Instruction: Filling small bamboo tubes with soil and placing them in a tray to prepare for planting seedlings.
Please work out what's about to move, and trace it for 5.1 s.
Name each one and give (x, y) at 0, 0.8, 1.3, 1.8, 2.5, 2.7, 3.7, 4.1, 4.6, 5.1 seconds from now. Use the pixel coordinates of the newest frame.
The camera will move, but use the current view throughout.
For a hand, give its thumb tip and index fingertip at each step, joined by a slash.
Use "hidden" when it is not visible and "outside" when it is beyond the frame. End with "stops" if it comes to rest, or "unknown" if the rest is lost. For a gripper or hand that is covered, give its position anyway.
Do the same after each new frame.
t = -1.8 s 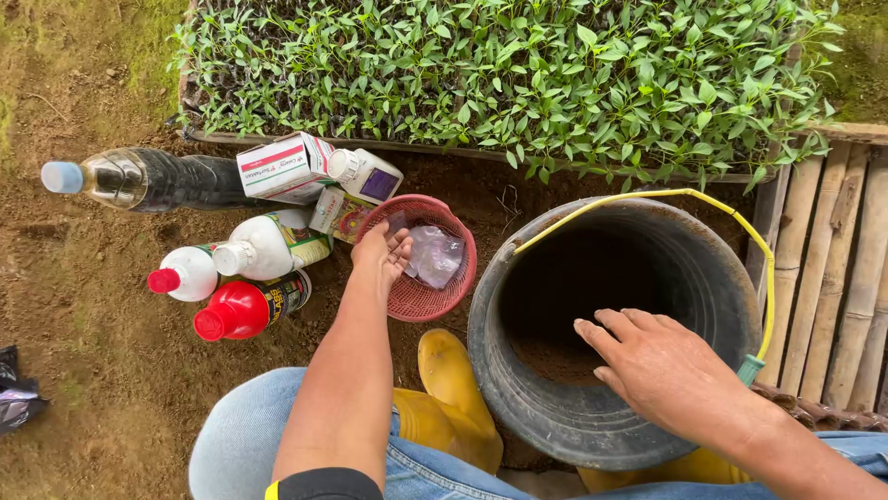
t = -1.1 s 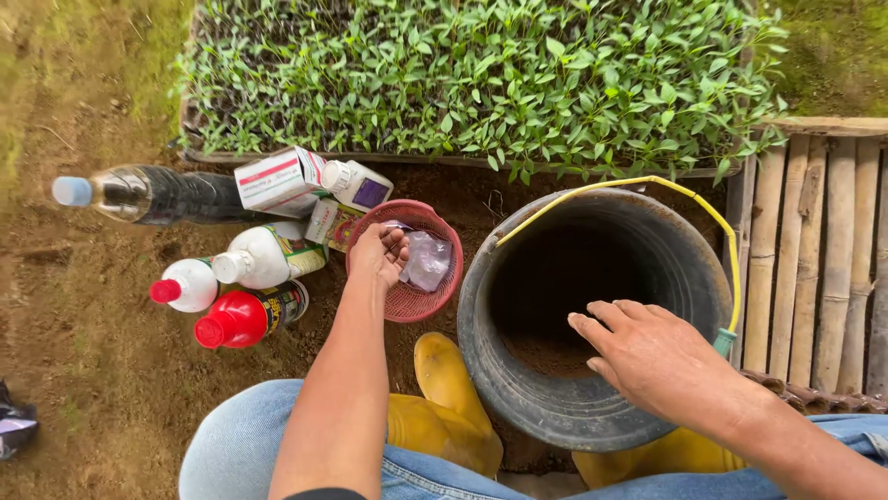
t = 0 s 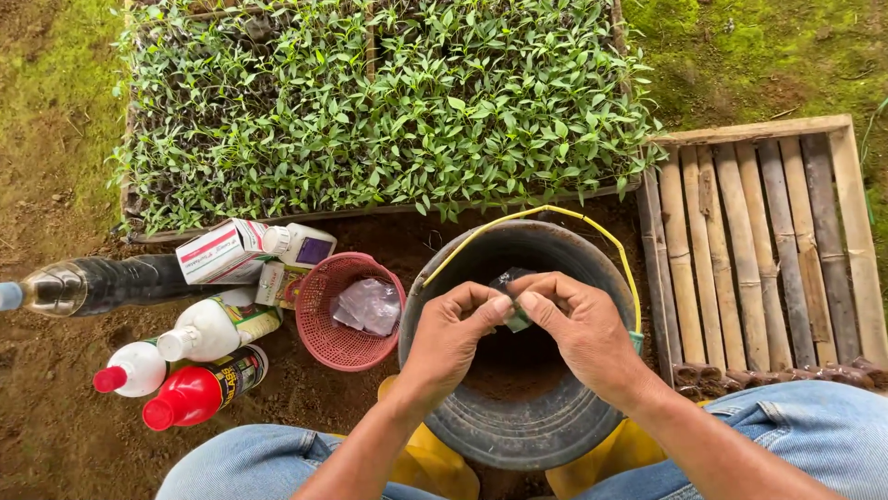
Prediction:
small clear plastic seedling bag: (513, 303) (498, 313) (512, 312) (500, 312) (506, 307) (507, 306) (512, 313) (513, 312) (519, 317) (508, 314)
left hand: (512, 298)/(512, 300) (494, 314)/(499, 312) (509, 306)/(509, 307) (498, 295)/(502, 314) (503, 299)/(510, 302) (505, 304)/(504, 306) (517, 312)/(507, 305) (517, 315)/(515, 301) (520, 317)/(519, 312) (506, 306)/(504, 301)
right hand: (525, 293)/(517, 305) (514, 312)/(512, 320) (524, 299)/(517, 287) (511, 307)/(510, 316) (520, 302)/(512, 303) (519, 306)/(511, 292) (524, 302)/(514, 314) (525, 294)/(518, 310) (531, 290)/(523, 305) (519, 304)/(507, 301)

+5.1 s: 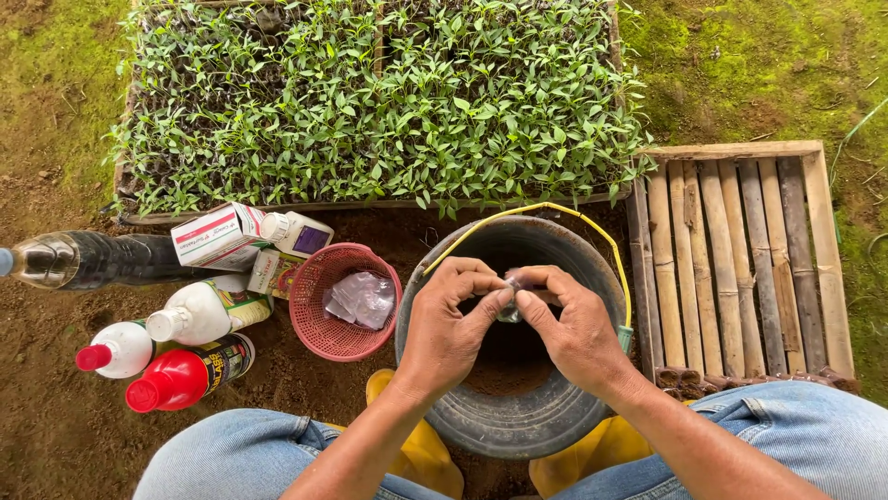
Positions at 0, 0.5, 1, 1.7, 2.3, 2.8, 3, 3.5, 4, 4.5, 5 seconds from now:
small clear plastic seedling bag: (509, 299) (507, 288) (508, 292) (509, 294) (445, 225) (425, 223) (412, 215) (413, 213) (396, 206) (409, 211) (418, 251)
dark gray bucket with yellow handle: (513, 336) (513, 336) (513, 336) (513, 336) (513, 336) (499, 349) (474, 384) (494, 362) (548, 325) (560, 328) (560, 328)
left hand: (508, 289)/(507, 285) (507, 295)/(502, 290) (503, 288)/(511, 280) (513, 308)/(517, 282) (447, 260)/(436, 217) (425, 255)/(413, 212) (415, 249)/(401, 205) (412, 243)/(397, 202) (390, 238)/(379, 192) (404, 246)/(398, 196) (437, 284)/(400, 242)
right hand: (520, 290)/(508, 287) (515, 294)/(515, 296) (515, 295)/(517, 299) (520, 289)/(520, 295) (591, 244)/(615, 198) (568, 278)/(576, 267) (535, 329)/(548, 321) (554, 316)/(559, 315) (636, 272)/(652, 274) (573, 286)/(568, 258) (547, 300)/(560, 293)

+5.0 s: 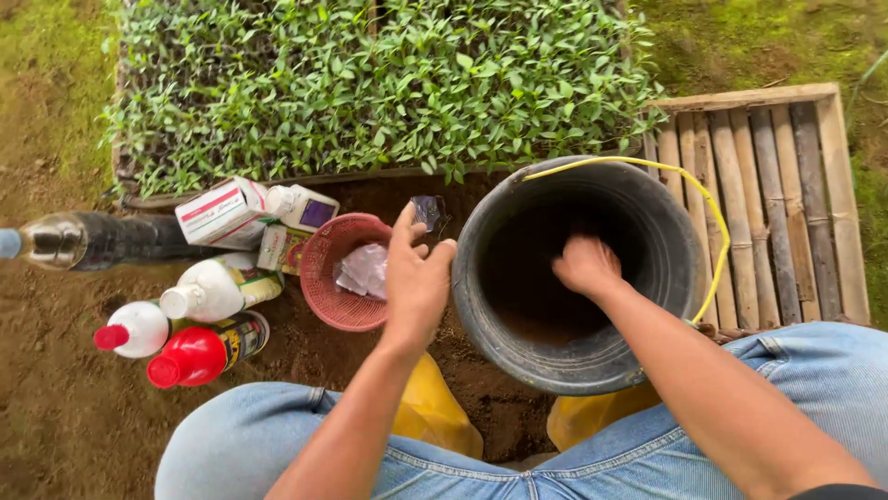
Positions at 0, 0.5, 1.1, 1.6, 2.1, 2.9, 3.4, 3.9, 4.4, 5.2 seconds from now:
small clear plastic seedling bag: (427, 214) (433, 221) (378, 223) (497, 233) (552, 278) (549, 283) (513, 262) (507, 251) (504, 250) (524, 266)
left hand: (449, 245)/(408, 207) (466, 271)/(416, 215) (431, 264)/(364, 220) (509, 281)/(514, 232) (553, 316)/(565, 278) (552, 319)/(559, 295) (521, 299)/(524, 273) (507, 289)/(517, 257) (500, 287)/(511, 260) (527, 300)/(534, 285)
right hand: (557, 263)/(570, 256) (532, 281)/(539, 270) (481, 299)/(489, 290) (574, 230)/(564, 254) (610, 199)/(600, 241) (606, 216)/(598, 270) (557, 226)/(545, 218) (498, 322)/(497, 300) (515, 312)/(522, 325) (562, 209)/(548, 218)

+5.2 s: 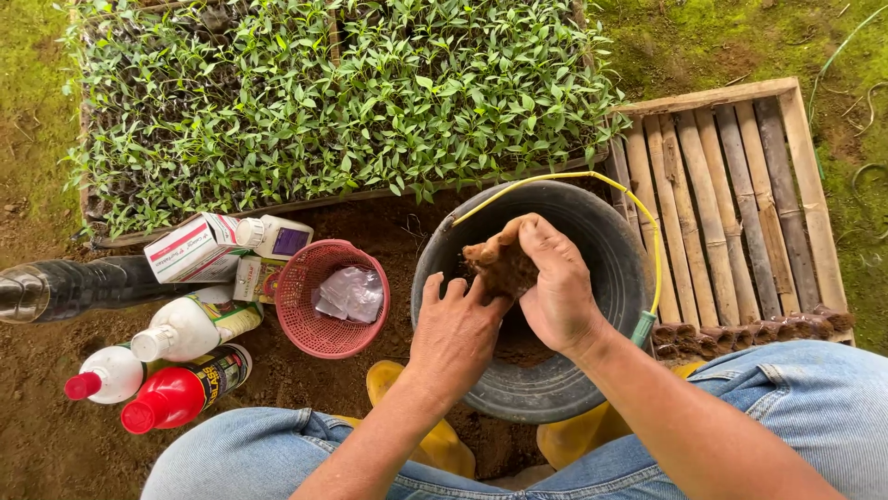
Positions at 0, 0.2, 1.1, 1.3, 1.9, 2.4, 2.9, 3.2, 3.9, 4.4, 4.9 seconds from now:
small clear plastic seedling bag: (491, 283) (489, 281) (469, 261) (471, 265) (474, 270) (498, 281) (492, 274) (490, 273) (482, 274) (476, 272) (475, 269)
left hand: (495, 318)/(502, 302) (493, 314)/(501, 297) (472, 298)/(480, 265) (474, 303)/(481, 271) (472, 306)/(481, 275) (491, 314)/(502, 291) (487, 310)/(501, 289) (479, 308)/(494, 284) (478, 308)/(490, 287) (468, 308)/(482, 284) (468, 307)/(481, 280)
right hand: (517, 228)/(503, 237) (513, 250)/(483, 260) (507, 319)/(501, 306) (501, 342)/(496, 330) (492, 333)/(501, 341) (525, 211)/(516, 237) (533, 254)/(494, 258) (526, 278)/(499, 284) (524, 278)/(498, 281) (510, 336)/(519, 334) (491, 357)/(491, 358)

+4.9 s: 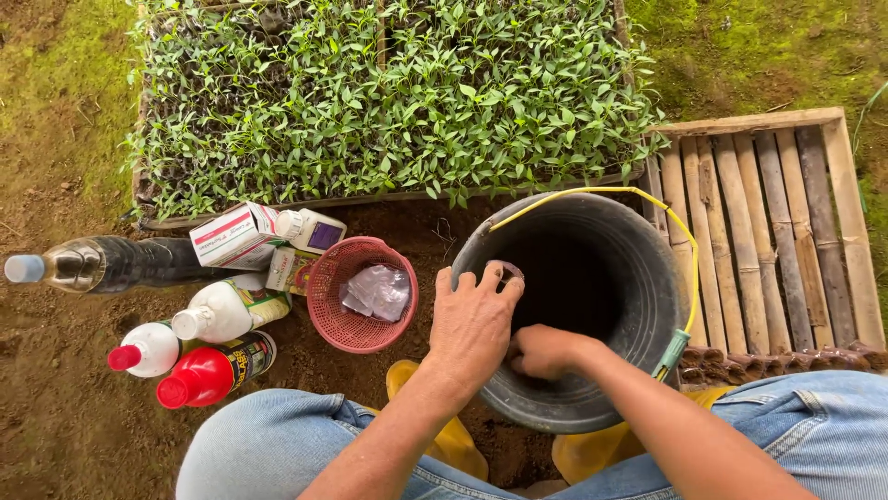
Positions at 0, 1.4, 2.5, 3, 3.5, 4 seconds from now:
small clear plastic seedling bag: (508, 275) (516, 281) (526, 275) (525, 268) (525, 278) (515, 274)
left hand: (498, 312)/(513, 287) (512, 314)/(526, 292) (524, 296)/(537, 282) (474, 243)/(526, 248) (493, 237)/(540, 241) (489, 235)/(528, 250)
right hand: (514, 365)/(512, 366) (569, 283)/(533, 289) (512, 284)/(503, 275) (523, 274)/(507, 256) (524, 281)/(517, 251) (536, 281)/(531, 243)

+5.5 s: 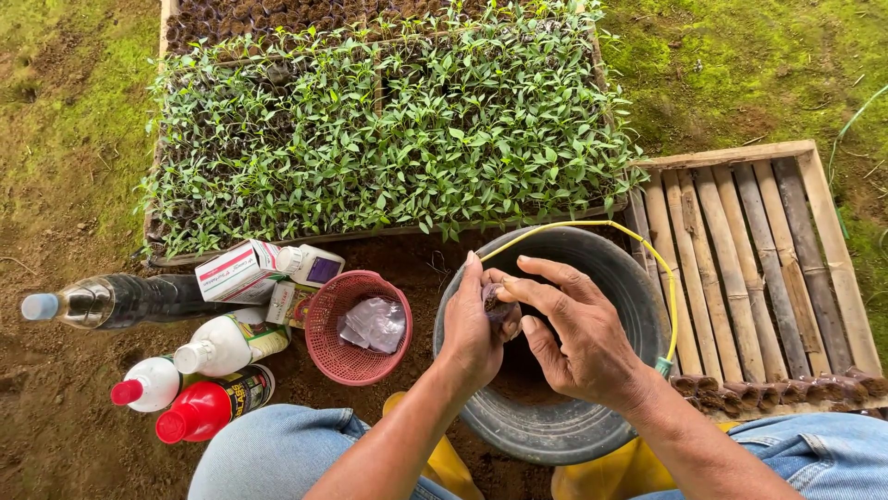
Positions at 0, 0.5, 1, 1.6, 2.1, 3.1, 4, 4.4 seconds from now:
small clear plastic seedling bag: (498, 303) (499, 308) (503, 308) (505, 307) (503, 308) (472, 278) (477, 289) (504, 306)
left hand: (473, 255)/(513, 286) (475, 255)/(517, 291) (481, 255)/(512, 285) (487, 260)/(512, 290) (485, 256)/(521, 283) (450, 238)/(488, 257) (458, 244)/(493, 267) (491, 264)/(520, 290)
right hand: (525, 314)/(507, 279) (520, 317)/(493, 286) (510, 326)/(492, 290) (523, 310)/(503, 283) (526, 310)/(492, 284) (488, 375)/(484, 356) (509, 305)/(521, 337) (596, 222)/(590, 261)

